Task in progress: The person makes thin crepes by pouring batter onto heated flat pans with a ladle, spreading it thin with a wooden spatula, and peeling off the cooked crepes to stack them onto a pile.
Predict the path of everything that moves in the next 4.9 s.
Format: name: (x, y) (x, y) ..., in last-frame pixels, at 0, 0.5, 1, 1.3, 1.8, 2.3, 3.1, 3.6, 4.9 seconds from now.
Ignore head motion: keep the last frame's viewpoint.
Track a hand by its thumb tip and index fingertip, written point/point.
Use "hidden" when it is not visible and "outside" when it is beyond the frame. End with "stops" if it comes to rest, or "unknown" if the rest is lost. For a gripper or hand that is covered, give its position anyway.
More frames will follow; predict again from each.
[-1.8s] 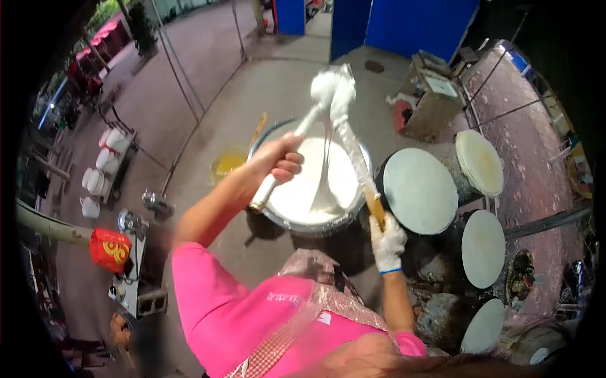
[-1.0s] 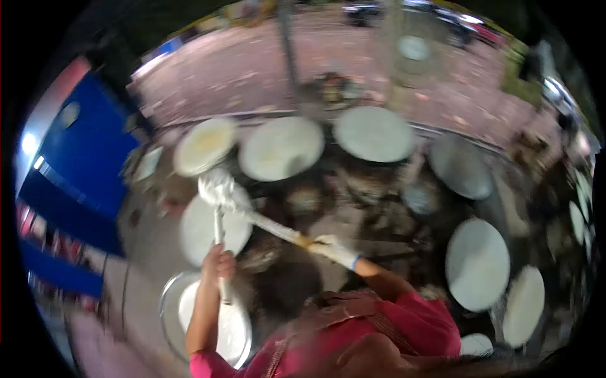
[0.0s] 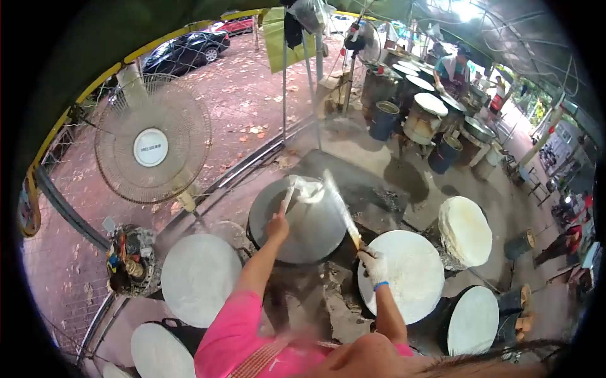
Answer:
metal ladle with white handle: (288, 198) (251, 223) (236, 258) (232, 263) (236, 281) (234, 294) (231, 303) (224, 316) (215, 334)
long wooden spatula: (344, 212) (305, 204) (326, 207) (325, 207) (306, 207) (292, 218) (281, 217) (288, 234) (277, 265)
left hand: (284, 220)/(281, 201) (252, 249)/(245, 232) (236, 285)/(230, 265) (238, 290)/(227, 271) (248, 312)/(232, 298) (249, 320)/(232, 309) (251, 325)/(233, 317) (245, 339)/(228, 328) (222, 356)/(223, 350)
right hand: (357, 251)/(357, 245) (323, 234)/(326, 230) (325, 237)/(324, 238) (335, 231)/(333, 230) (332, 221)/(331, 224) (332, 227)/(331, 230) (323, 214)/(322, 217) (336, 227)/(340, 228) (309, 291)/(314, 286)

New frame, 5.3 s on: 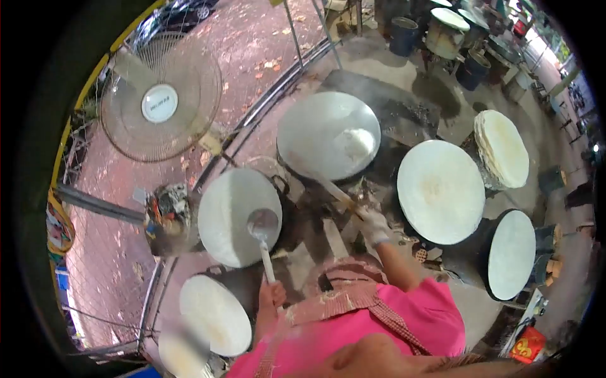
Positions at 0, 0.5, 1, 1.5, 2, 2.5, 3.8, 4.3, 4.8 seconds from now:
metal ladle with white handle: (265, 255) (271, 244) (258, 252) (258, 255) (275, 182) (281, 209) (397, 283) (376, 293) (339, 307)
long wooden spatula: (329, 187) (369, 137) (365, 126) (366, 120) (365, 144) (319, 173) (490, 270) (448, 272) (407, 247)
left hand: (275, 279)/(274, 276) (281, 270)/(277, 261) (272, 276)/(268, 271) (265, 269)/(263, 269) (282, 190)/(278, 197) (287, 217)/(293, 220) (386, 290)/(398, 292) (369, 301)/(379, 302) (334, 313)/(332, 322)
right hand: (360, 203)/(362, 196) (376, 172)/(378, 170) (367, 164)/(363, 162) (375, 149)/(377, 152) (385, 177)/(387, 173) (359, 216)/(361, 210) (482, 314)/(486, 311) (463, 312)/(470, 305) (451, 244)/(452, 240)

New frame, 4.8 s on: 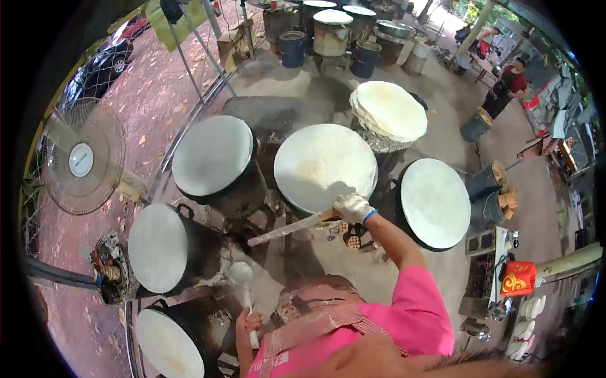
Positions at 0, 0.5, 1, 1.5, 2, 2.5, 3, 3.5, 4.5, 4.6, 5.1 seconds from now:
metal ladle with white handle: (247, 301) (233, 287) (276, 266) (281, 238) (269, 275) outside outside outside outside outside (322, 203)
long wooden spatula: (294, 227) (303, 86) (447, 70) (435, 112) (411, 102) (271, 345) outside outside outside outside (399, 182)
thin round crepe: (325, 168) (328, 133) (393, 94) (389, 110) stops
left hand: (246, 308)/(246, 317) (234, 294)/(237, 303) (274, 276)/(288, 269) (283, 240)/(295, 236) (268, 286)/(278, 281) outside outside outside outside outside (321, 209)/(325, 213)
right hand: (340, 210)/(340, 206) (357, 111)/(360, 109) (433, 96)/(433, 99) (421, 135)/(422, 139) (414, 139)/(418, 144) (304, 306)/(296, 302) outside outside outside (358, 364)/(352, 356) (428, 220)/(427, 211)

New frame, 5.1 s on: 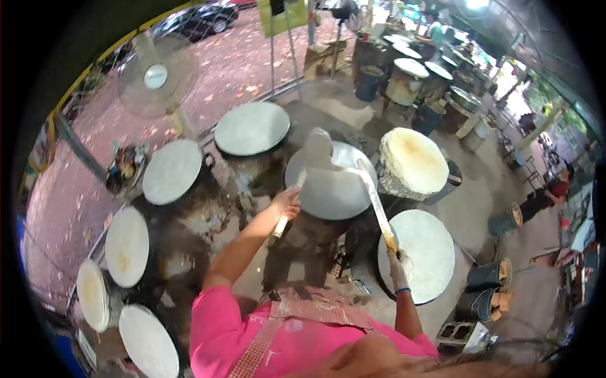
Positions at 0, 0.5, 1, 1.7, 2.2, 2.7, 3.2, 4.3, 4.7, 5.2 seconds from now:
metal ladle with white handle: (299, 184) (322, 160) (279, 172) (264, 191) (256, 204) (240, 227) (236, 227) (210, 249) (195, 249) (196, 244)
long wooden spatula: (377, 206) (377, 176) (348, 164) (363, 168) (335, 169) (330, 178) (329, 178) (363, 228) (314, 223) (335, 206)
left hand: (296, 188)/(298, 193) (312, 171)/(318, 156) (269, 191)/(271, 173) (256, 213)/(256, 198) (253, 232)/(248, 216) (243, 250)/(235, 233) (245, 247)/(235, 235) (212, 267)/(207, 251) (195, 271)/(191, 253) (192, 264)/(191, 274)
right hand: (390, 253)/(394, 247) (360, 217)/(364, 215) (347, 192)/(349, 193) (353, 196)/(352, 197) (356, 194)/(354, 198) (365, 192)/(363, 194) (365, 186)/(365, 189) (376, 274)/(377, 277) (307, 257)/(312, 255) (323, 237)/(326, 236)

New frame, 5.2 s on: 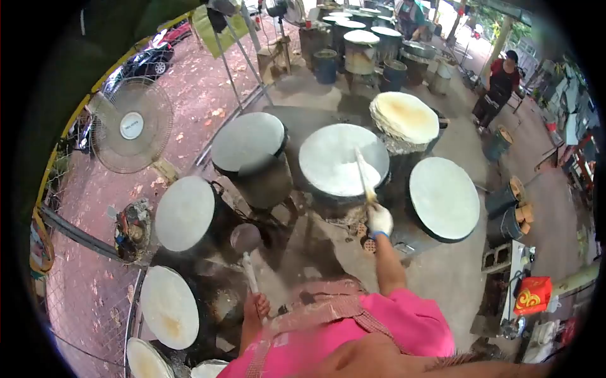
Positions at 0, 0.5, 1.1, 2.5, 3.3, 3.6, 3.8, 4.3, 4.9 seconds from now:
metal ladle with white handle: (249, 269) (273, 258) (292, 250) (299, 177) (289, 205) (271, 280) (269, 328) (233, 366) (253, 348)
long wooden spatula: (365, 178) (346, 196) (381, 141) (379, 161) (359, 187) (316, 169) (220, 232) (189, 261) (209, 321)
left hand: (254, 290)/(257, 301) (274, 277)/(271, 286) (297, 267)/(294, 272) (304, 189)/(299, 193) (289, 228)/(290, 231) (276, 282)/(283, 289) (278, 331)/(286, 332) (242, 367)/(251, 373) (265, 352)/(272, 355)
right hand: (367, 209)/(368, 208) (365, 213)/(368, 211) (392, 165)/(392, 168) (397, 191)/(399, 192) (372, 209)/(377, 199) (319, 192)/(318, 188) (257, 226)/(257, 220) (220, 259)/(223, 254) (208, 281)/(199, 279)

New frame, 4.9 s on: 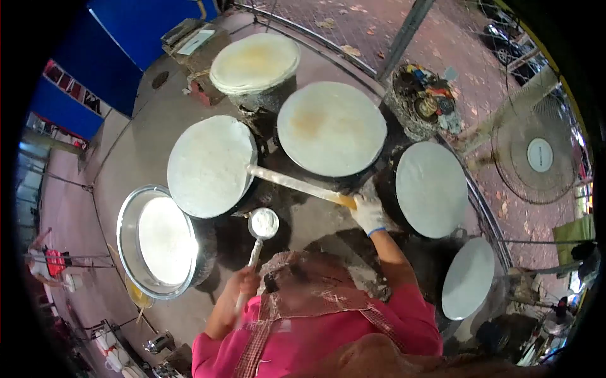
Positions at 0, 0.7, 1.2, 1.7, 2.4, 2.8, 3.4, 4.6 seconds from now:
metal ladle with white handle: (256, 253) (215, 278) (209, 255) (218, 267) (222, 315) (238, 347) (230, 313) (165, 288)
long wooden spatula: (303, 187) (308, 88) outside (306, 45) (240, 227) (213, 230) (155, 4) (163, 188)
thin round crepe: (331, 129) (324, 105) (276, 38) (251, 57) (231, 74) (231, 74) (231, 74) hidden
thin round crepe: (211, 166) (211, 166) (211, 166) (211, 166) (206, 168) (197, 175) (161, 77) (192, 90)
left hand: (249, 265)/(243, 278) (217, 289)/(217, 299) (215, 271)/(218, 283) (223, 276)/(226, 275) (232, 325)/(228, 313) (246, 350)/(255, 357) (238, 319)/(247, 326) (173, 296)/(174, 288)
right hand: (351, 208)/(356, 197) (364, 102)/(363, 93) outside (293, 55)/(294, 53) (246, 175)/(237, 176) (210, 169)/(207, 169) (189, 31)/(193, 30) (188, 170)/(188, 161)

